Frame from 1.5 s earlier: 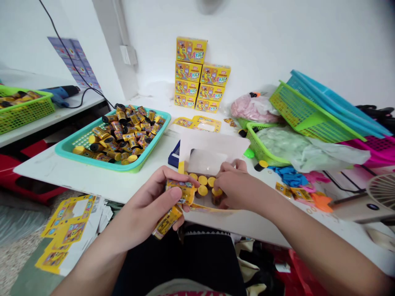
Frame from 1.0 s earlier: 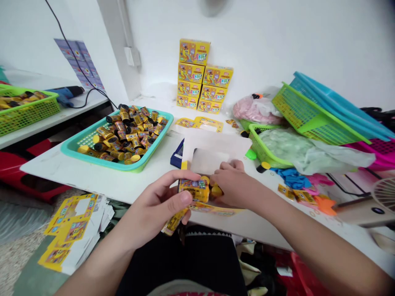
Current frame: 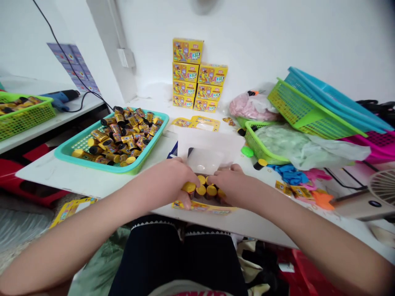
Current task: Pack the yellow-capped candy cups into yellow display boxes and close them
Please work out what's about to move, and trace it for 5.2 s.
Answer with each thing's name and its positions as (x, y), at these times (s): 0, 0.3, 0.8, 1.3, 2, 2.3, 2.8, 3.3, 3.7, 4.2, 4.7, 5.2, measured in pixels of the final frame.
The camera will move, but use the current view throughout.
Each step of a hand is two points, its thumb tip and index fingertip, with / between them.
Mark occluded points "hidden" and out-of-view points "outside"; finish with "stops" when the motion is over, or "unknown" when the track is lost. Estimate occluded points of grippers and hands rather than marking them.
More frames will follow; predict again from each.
bunch of yellow candy cups: (189, 188) (186, 194) (183, 195) (183, 195) (183, 195) (183, 195) (183, 195) hidden hidden hidden hidden hidden
bunch of yellow candy cups: hidden hidden hidden hidden (131, 153) (133, 149) (119, 133) (169, 175) (169, 169) (157, 170) (168, 180) (185, 179)
yellow-capped candy cup: hidden hidden hidden hidden hidden hidden (118, 124) (168, 156) (208, 145) (196, 193) hidden hidden
left hand: (191, 204)/(197, 195) (177, 217)/(180, 201) (116, 118)/(129, 109) unknown
right hand: (225, 197)/(214, 190) (215, 191)/(212, 184) (257, 181)/(252, 180) (246, 193)/(241, 193) (254, 202)/(249, 203) (259, 204)/(254, 205) (224, 196)/(217, 192) (182, 154)/(177, 148) (211, 154)/(208, 134) (202, 199)/(190, 195) (195, 193)/(180, 162) (196, 159)/(192, 144)

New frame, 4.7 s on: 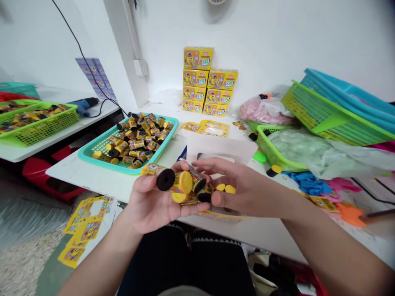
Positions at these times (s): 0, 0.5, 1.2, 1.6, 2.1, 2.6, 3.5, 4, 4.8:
bunch of yellow candy cups: (180, 183) (195, 184) (179, 176) (186, 185) (184, 188) (182, 189) (179, 187) (178, 184) (214, 173)
left hand: (153, 174)/(187, 166) (183, 157)/(201, 156) (173, 152)/(181, 155) (184, 160)/(192, 162) (187, 160)/(197, 164) (181, 161)/(193, 162) (203, 176)/(205, 171) (203, 178)/(203, 169) (220, 183)/(227, 164)
right hand: (206, 198)/(191, 166) (207, 163)/(203, 148) (228, 201)/(216, 195) (211, 196)/(207, 191) (225, 175)/(221, 169) (221, 212)/(214, 199) (248, 212)/(233, 204) (232, 210)/(243, 209) (219, 184)/(211, 165)

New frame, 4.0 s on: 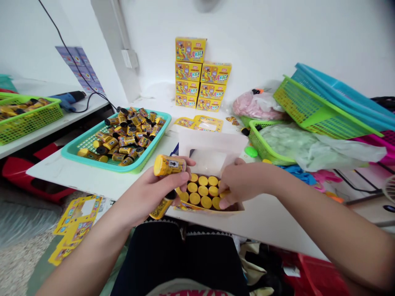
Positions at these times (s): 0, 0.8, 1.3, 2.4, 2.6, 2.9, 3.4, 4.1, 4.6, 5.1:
bunch of yellow candy cups: (167, 181) (205, 169) (193, 165) (197, 167) (195, 169) (193, 172) stops
left hand: (192, 173)/(193, 164) (211, 178)/(218, 159) (205, 176)/(203, 161) (193, 173)/(197, 170) (194, 169)/(196, 176) (153, 143)/(153, 134) (128, 154)/(124, 143) (130, 153)/(129, 147) stops
right hand: (224, 204)/(234, 202) (209, 179)/(201, 160) (212, 185)/(207, 173) (214, 162)/(209, 156) unknown

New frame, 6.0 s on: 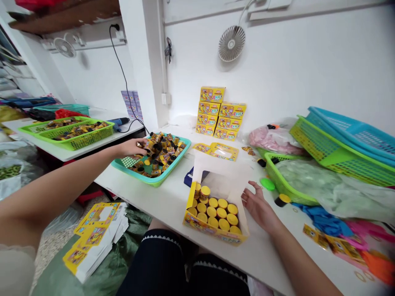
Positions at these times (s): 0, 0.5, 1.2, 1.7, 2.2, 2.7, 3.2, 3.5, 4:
bunch of yellow candy cups: (143, 146) (180, 162) (191, 185) (198, 193) (187, 183) (186, 187) (194, 193) (196, 189) (194, 186)
yellow-capped candy cup: hidden (191, 156) (197, 173) (209, 182) (229, 190) (226, 195) hidden hidden hidden
yellow-capped candy cup: hidden hidden hidden hidden hidden hidden hidden (212, 188) (237, 194)
left hand: (149, 155)/(150, 147) (177, 172)/(187, 158) (179, 191)/(187, 175) (188, 196)/(201, 181) (181, 181)/(193, 167) (181, 190)/(190, 177) (184, 190)/(196, 178) (187, 186)/(198, 175) (193, 182)/(198, 172)
right hand: (248, 191)/(249, 183) (234, 173)/(235, 161) (223, 201)/(214, 193) (213, 184)/(203, 177) (235, 192)/(226, 182) (231, 203)/(229, 193) (214, 193)/(203, 186) (218, 192)/(213, 184) (234, 204)/(229, 191)

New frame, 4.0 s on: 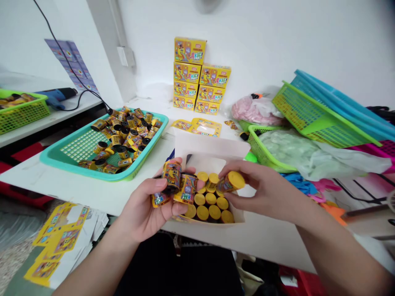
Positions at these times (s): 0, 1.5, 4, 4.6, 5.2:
bunch of yellow candy cups: (175, 185) (206, 195) hidden hidden hidden
bunch of yellow candy cups: hidden hidden (151, 199) (138, 177) (133, 183)
yellow-capped candy cup: (231, 182) (221, 192) hidden hidden hidden
left hand: (171, 181)/(178, 163) (205, 202)/(212, 191) (119, 235)/(169, 151) (105, 175)/(151, 144) (98, 185)/(143, 144)
right hand: (228, 195)/(220, 180) (218, 198)/(214, 190) (176, 209)/(171, 176) (191, 203)/(196, 185) (183, 198)/(181, 187)

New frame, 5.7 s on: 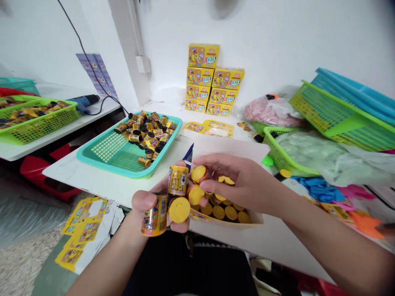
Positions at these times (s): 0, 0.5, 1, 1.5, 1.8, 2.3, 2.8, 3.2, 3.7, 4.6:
open yellow display box: (223, 200) (223, 200) (223, 200) (223, 200) (223, 200) (223, 200) (223, 200) (223, 200) (223, 200) (231, 192)
bunch of yellow candy cups: (175, 197) (161, 186) (177, 194) (191, 187) (193, 178) (185, 177) (216, 206) (218, 201) (240, 210) (240, 205)
yellow-capped candy cup: hidden hidden hidden hidden hidden hidden (226, 193) (260, 201) (259, 215) (255, 207)
left hand: (154, 199)/(192, 157) (148, 175)/(171, 161) (178, 181)/(197, 182) (190, 166)/(202, 179) (194, 160)/(190, 155) (186, 159)/(183, 152) (231, 196)/(218, 172) (239, 221)/(239, 198) (262, 231)/(259, 206) (200, 213)/(200, 175)
right hand: (205, 181)/(196, 163) (199, 216)/(199, 201) (211, 201)/(179, 191) (221, 199)/(195, 193) (239, 201)/(215, 190) (217, 212)/(211, 194) (232, 211)/(224, 185) (262, 211)/(250, 193) (270, 225)/(258, 217) (249, 222)/(264, 188)

